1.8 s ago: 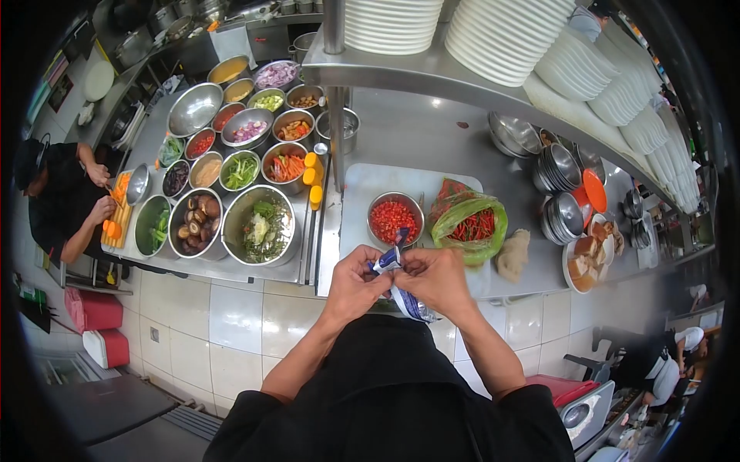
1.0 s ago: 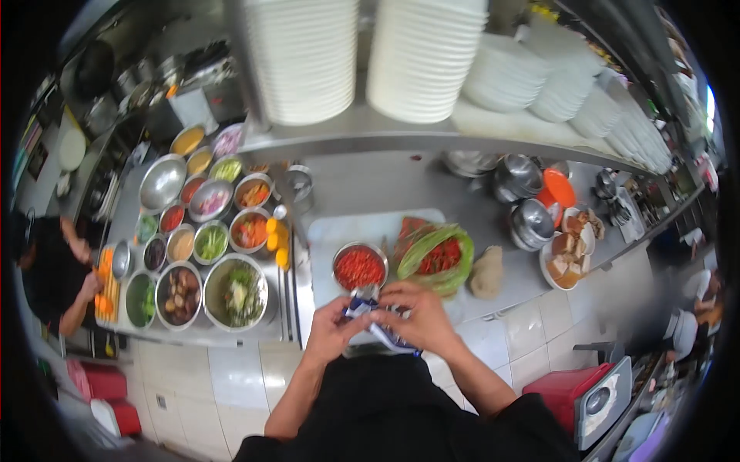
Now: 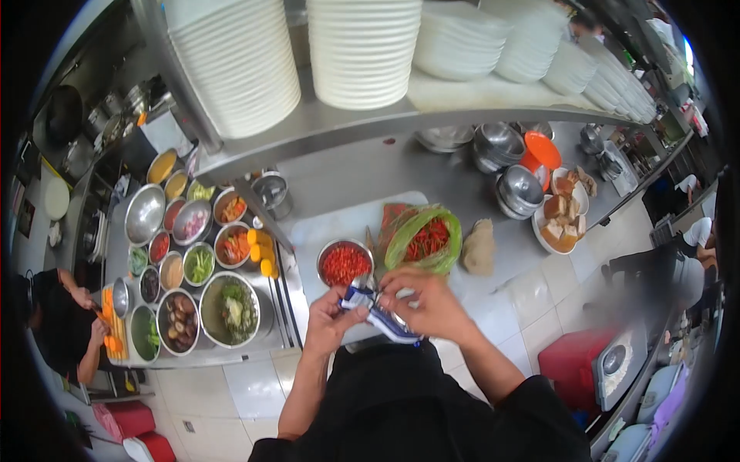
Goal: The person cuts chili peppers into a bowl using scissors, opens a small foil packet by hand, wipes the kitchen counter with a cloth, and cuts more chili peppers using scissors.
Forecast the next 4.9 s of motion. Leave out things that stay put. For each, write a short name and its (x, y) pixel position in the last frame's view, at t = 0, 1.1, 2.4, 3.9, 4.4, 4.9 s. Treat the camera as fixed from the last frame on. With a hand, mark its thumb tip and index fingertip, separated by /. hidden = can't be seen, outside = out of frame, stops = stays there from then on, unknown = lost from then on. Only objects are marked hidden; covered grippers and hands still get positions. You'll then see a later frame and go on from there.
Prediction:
blue and silver foil packet: (380, 315) (475, 227) (449, 87) (458, 88) stops
black-handled scissors: (371, 248) (371, 248) (371, 248) (378, 277) (377, 277) (415, 317)
left hand: (364, 305)/(361, 292) (450, 235)/(437, 221) (443, 90)/(440, 73) (392, 309)/(379, 302) (382, 302)/(369, 297) (414, 337)/(408, 329)
right hand: (385, 296)/(385, 291) (541, 253)/(538, 196) (496, 95)/(506, 90) (449, 292)/(451, 289) (456, 282)/(457, 279) (475, 248)/(475, 244)

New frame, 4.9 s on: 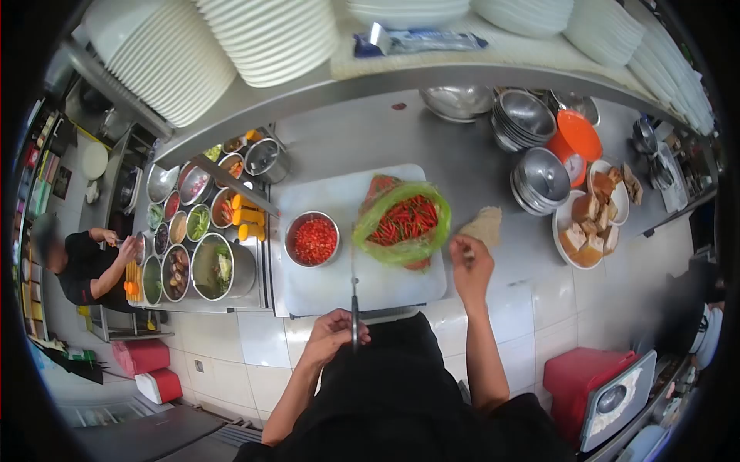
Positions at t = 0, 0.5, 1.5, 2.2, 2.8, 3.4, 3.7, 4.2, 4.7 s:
black-handled scissors: (355, 310) (295, 303) (281, 289) (277, 301) (279, 311) (273, 300) (269, 297) (267, 292) (278, 286)
beige cloth: (483, 229) (476, 233) (437, 151) (378, 98) (332, 119) (358, 132) (309, 167) (400, 162) (476, 232)
left hand: (359, 329)/(357, 318) (310, 325)/(313, 326) (298, 291)/(296, 294) (299, 295)/(297, 298) (309, 300)/(295, 300) (296, 294)/(293, 297) (295, 292)/(291, 296) (293, 289)/(292, 294) (298, 286)/(294, 288)
right hand: (457, 244)/(459, 239) (469, 233)/(477, 220) (417, 142)/(423, 125) (348, 80)/(356, 74) (306, 113)/(305, 113) (346, 112)/(342, 110) (304, 162)/(294, 157) (410, 157)/(405, 160) (479, 228)/(472, 228)

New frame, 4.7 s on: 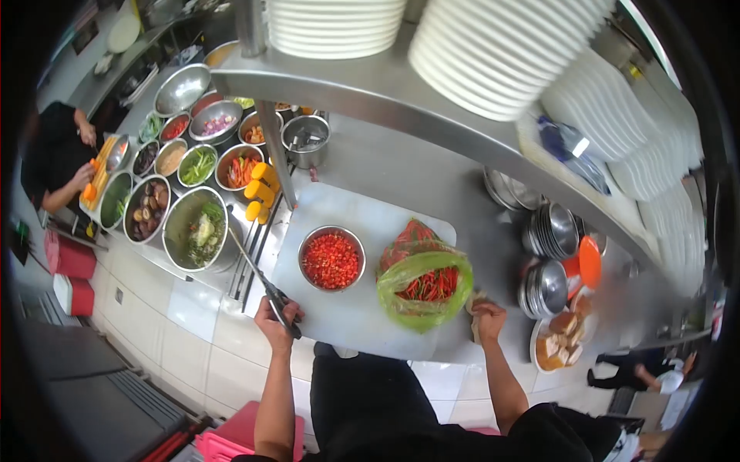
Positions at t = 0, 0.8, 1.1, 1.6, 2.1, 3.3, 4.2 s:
black-handled scissors: (271, 291) (315, 318) (311, 307) (296, 298) (299, 297) (314, 306) (311, 306)
beige cloth: (476, 312) (466, 330) stops
red chili pepper: hidden hidden hidden hidden (378, 280) (348, 271) (344, 273)
left hand: (292, 299)/(286, 299) (318, 352)/(323, 349) (306, 341)/(310, 341) (279, 325)/(285, 332) (284, 320)/(294, 335) (306, 329)/(312, 340) (304, 331)/(310, 342)
right hand: (479, 308)/(474, 306) (471, 291)/(479, 284) (447, 286)/(460, 279) (447, 295)/(451, 290) (392, 289)/(394, 285) (365, 273)/(364, 271) (360, 276)/(361, 272)

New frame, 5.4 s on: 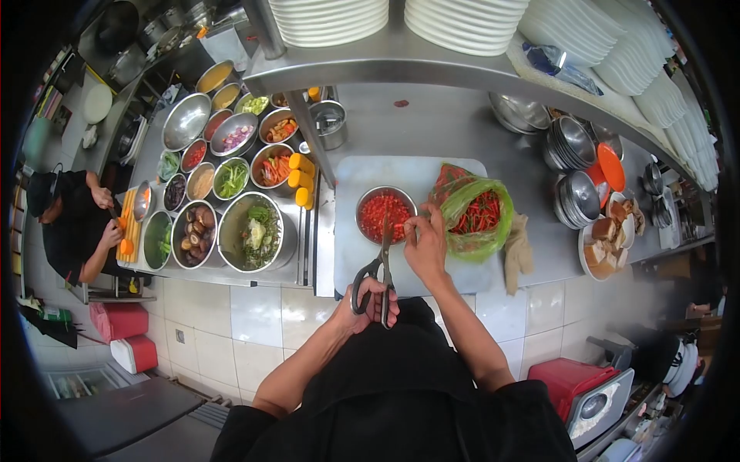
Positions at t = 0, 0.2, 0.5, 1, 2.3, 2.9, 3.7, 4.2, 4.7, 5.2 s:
left hand: (380, 282)/(393, 294) (384, 280)/(396, 292) (381, 282)/(389, 294) (382, 280)/(387, 292) (380, 282)/(389, 296) (384, 282)/(389, 292) (373, 282)/(383, 287) (372, 279)/(379, 289) stops
right hand: (409, 226)/(410, 224) (406, 227)/(407, 225) (408, 227)/(409, 225) (405, 225)/(406, 222) (405, 226)/(405, 224) (401, 224)/(401, 220) (274, 203)/(275, 185) (496, 208)/(501, 208) (489, 199)/(494, 197) (491, 226)/(493, 222)

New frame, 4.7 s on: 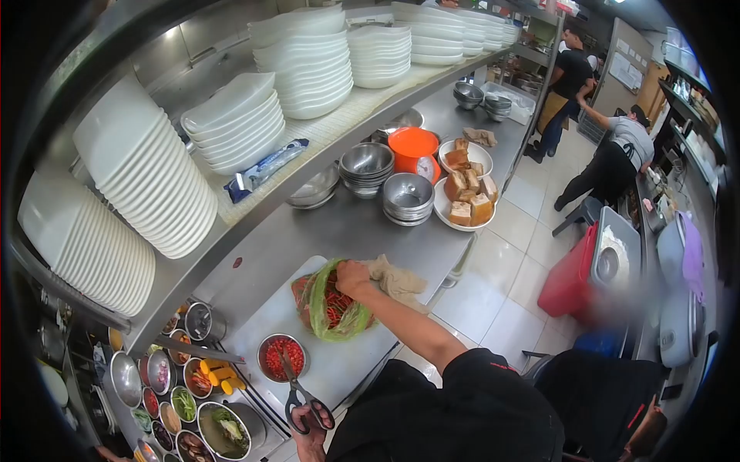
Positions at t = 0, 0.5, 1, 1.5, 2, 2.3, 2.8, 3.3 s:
red chili pepper: hidden hidden (340, 301) (286, 354) (290, 358) stops
right hand: (340, 276)/(344, 270) (354, 296)/(353, 291) (350, 295)/(349, 293) (294, 345)/(292, 342) (297, 350)/(293, 348) (294, 352)/(292, 351) stops

